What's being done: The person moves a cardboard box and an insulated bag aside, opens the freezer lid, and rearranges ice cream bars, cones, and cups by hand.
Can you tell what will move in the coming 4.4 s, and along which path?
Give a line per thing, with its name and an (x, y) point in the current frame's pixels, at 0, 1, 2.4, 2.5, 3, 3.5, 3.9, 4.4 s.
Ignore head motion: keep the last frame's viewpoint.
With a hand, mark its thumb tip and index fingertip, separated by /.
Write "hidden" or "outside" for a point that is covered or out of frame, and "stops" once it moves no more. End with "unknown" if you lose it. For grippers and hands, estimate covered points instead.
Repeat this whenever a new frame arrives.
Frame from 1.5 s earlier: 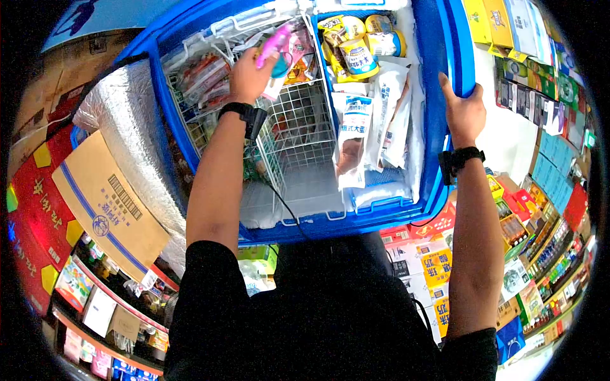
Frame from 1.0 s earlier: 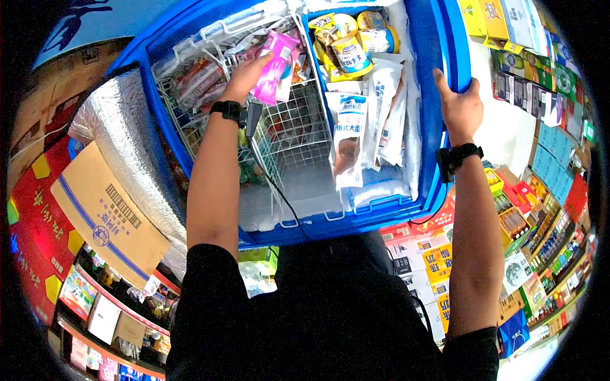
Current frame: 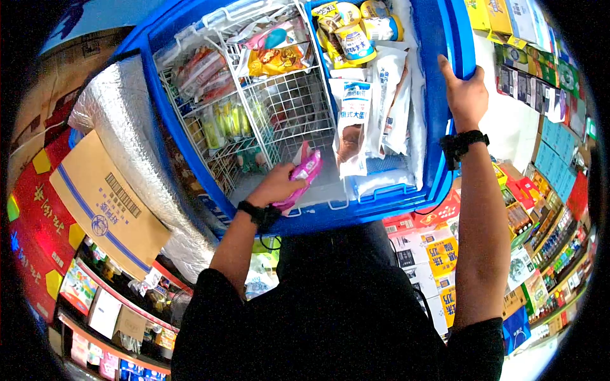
magenta ice cream bar packet: (301, 177) (310, 140) (315, 142) stops
left hand: (304, 185)/(297, 170) (310, 147)/(307, 139) (310, 137)/(311, 125) (308, 136)/(310, 125) (310, 154)/(307, 148) (281, 82)/(274, 59) (267, 33)/(256, 23) (228, 55)/(228, 52)

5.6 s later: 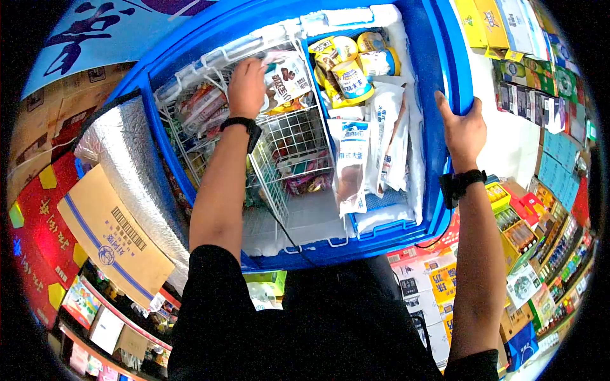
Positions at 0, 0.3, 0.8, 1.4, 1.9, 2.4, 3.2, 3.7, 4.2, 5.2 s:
pink and teal ice cream packet: (266, 65) (233, 96) (307, 198) (309, 182) hidden hidden hidden hidden hidden (259, 211)
yellow chocolate bar packet: (326, 71) (326, 71) (326, 71) (326, 71) (326, 52) (328, 65) (305, 201) (314, 185) (320, 174) (274, 246)
yellow ice cream cup: (352, 81) (352, 81) (352, 81) (352, 81) (352, 81) (352, 81) (352, 81) (352, 81) (352, 81) (338, 60)
left hand: (265, 69)/(260, 63) (232, 104)/(229, 93) (308, 195)/(297, 196) (315, 192)/(312, 180) (333, 64)/(319, 72) (329, 65)/(315, 65) (300, 202)/(297, 195) (311, 180)/(306, 162) (319, 185)/(307, 164) (276, 261)/(253, 238)
right hand: (436, 94)/(465, 104) (436, 94)/(465, 103) (435, 95)/(464, 103) (435, 96)/(465, 104) (435, 94)/(465, 105) (435, 94)/(465, 105) (435, 96)/(465, 104) (434, 94)/(466, 103) (436, 95)/(465, 102) (355, 83)/(333, 52)

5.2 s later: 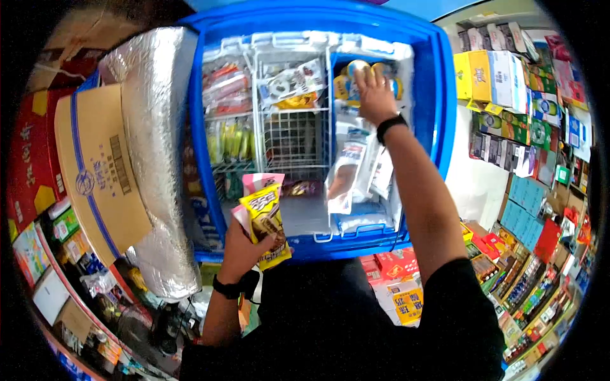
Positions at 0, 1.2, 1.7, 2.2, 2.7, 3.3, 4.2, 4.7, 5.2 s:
magenta ice cream bar packet: (301, 189) (301, 189) (301, 189) (301, 189) (301, 189) (288, 194) (295, 211) (284, 230) (285, 233)
pink and teal ice cream packet: (261, 186) (241, 216) (237, 216) (240, 220) (242, 221) (252, 221) (281, 205) (266, 214) (266, 218)
yellow chocolate bar packet: (267, 225) (249, 250) (247, 249) (247, 252) (249, 253) (249, 243) (269, 221) (257, 235) (257, 236)
yellow ice cream cup: (357, 76) (277, 170) stops
yellow ice cream cup: (391, 89) (391, 89) (348, 88) (296, 184) (298, 170) stops
left hand: (273, 235)/(252, 208) (256, 259)/(239, 232) (254, 255)/(239, 236) (255, 258)/(241, 240) (258, 260)/(245, 241) (252, 251)/(250, 231) (270, 230)/(277, 213) (262, 244)/(262, 222) (260, 243)/(261, 225)
right hand: (365, 98)/(357, 68) (318, 129)/(331, 114) (343, 108)/(351, 79) (296, 170)/(293, 178) (297, 182)/(302, 176) (296, 184)/(298, 184) (337, 153)/(343, 140) (347, 97)/(336, 76) (340, 101)/(340, 75)

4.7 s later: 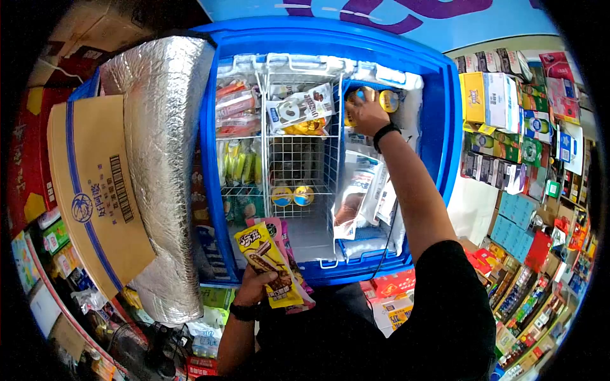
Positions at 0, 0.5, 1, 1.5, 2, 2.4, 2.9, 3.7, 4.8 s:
magenta ice cream bar packet: (292, 257) (284, 255) (262, 259) (261, 272) (269, 269) (278, 261) (272, 263) (269, 271) (269, 265)
pink and teal ice cream packet: (277, 244) (276, 247) (272, 249) (266, 252) (270, 253) stops
yellow chocolate bar packet: (268, 265) (267, 266) (260, 268) (255, 274) (262, 273) stops
yellow ice cream cup: (355, 107) (353, 110) (362, 118) (288, 216) (283, 213) (282, 216) (286, 214) stops
yellow ice cream cup: hidden hidden (362, 100) (362, 100) (362, 100) (362, 100) (362, 100) (314, 192) (307, 216)
left hand: (274, 274)/(272, 251) (271, 273)/(271, 254) (265, 276)/(264, 254) (260, 285)/(257, 258) (266, 283)/(265, 262) (261, 287)/(260, 265) (264, 287)/(264, 258) stops
right hand: (355, 124)/(346, 103) (349, 128)/(350, 102) (359, 132)/(370, 104) (276, 224)/(293, 209) (287, 214)/(294, 211) (281, 215)/(285, 214) (364, 114)/(378, 98) (321, 208)/(333, 175) (369, 112)/(394, 100)

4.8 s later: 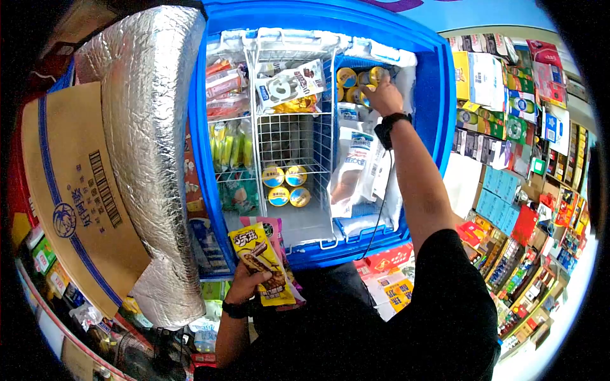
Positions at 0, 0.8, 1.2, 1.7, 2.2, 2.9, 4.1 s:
pair of yellow ice cream cups: (374, 80) (369, 79) (370, 80) (377, 76) (347, 148) (277, 197) (279, 199)
right hand: (361, 88)/(386, 76) (357, 74)/(384, 76) (356, 75)/(383, 79) (364, 73)/(392, 71) (344, 147)/(365, 128) (270, 210)/(295, 182) (334, 93)/(334, 82)

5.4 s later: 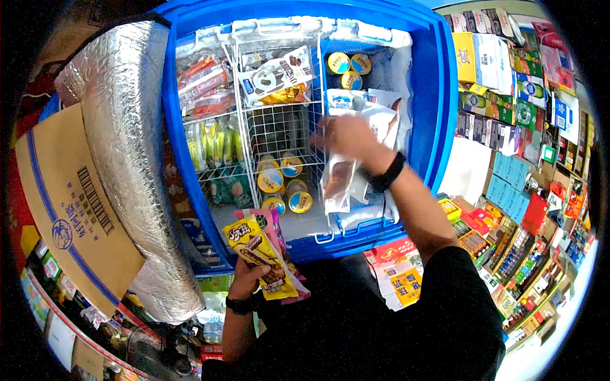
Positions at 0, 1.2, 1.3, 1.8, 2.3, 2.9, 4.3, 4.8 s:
magenta ice cream bar packet: (283, 248) (283, 244) (282, 247) (281, 248) (281, 219) (280, 188) hidden (273, 194)
pink and teal ice cream packet: (268, 231) (266, 232) (268, 236) (265, 235) (263, 207) (261, 209) (268, 207) (257, 215)
yellow chocolate bar packet: (259, 257) (258, 256) (259, 259) (258, 257) (257, 230) (254, 218) (287, 202) (294, 188)
yellow ice cream cup: (337, 63) (297, 188) (293, 184) (296, 186) (296, 186) (296, 186) hidden hidden
left hand: (268, 269)/(260, 239) (264, 265)/(260, 243) (264, 268)/(261, 245) (264, 268)/(263, 245) (263, 240)/(263, 219) (261, 222)/(254, 207) (289, 210)/(274, 183) (261, 207)/(250, 191)
right hand: (313, 142)/(326, 132) (296, 205)/(302, 180) (288, 196)/(297, 176) (285, 210)/(297, 193) (281, 232)/(277, 216) (293, 204)/(297, 187) (292, 203)/(290, 202) (297, 195)/(306, 192)

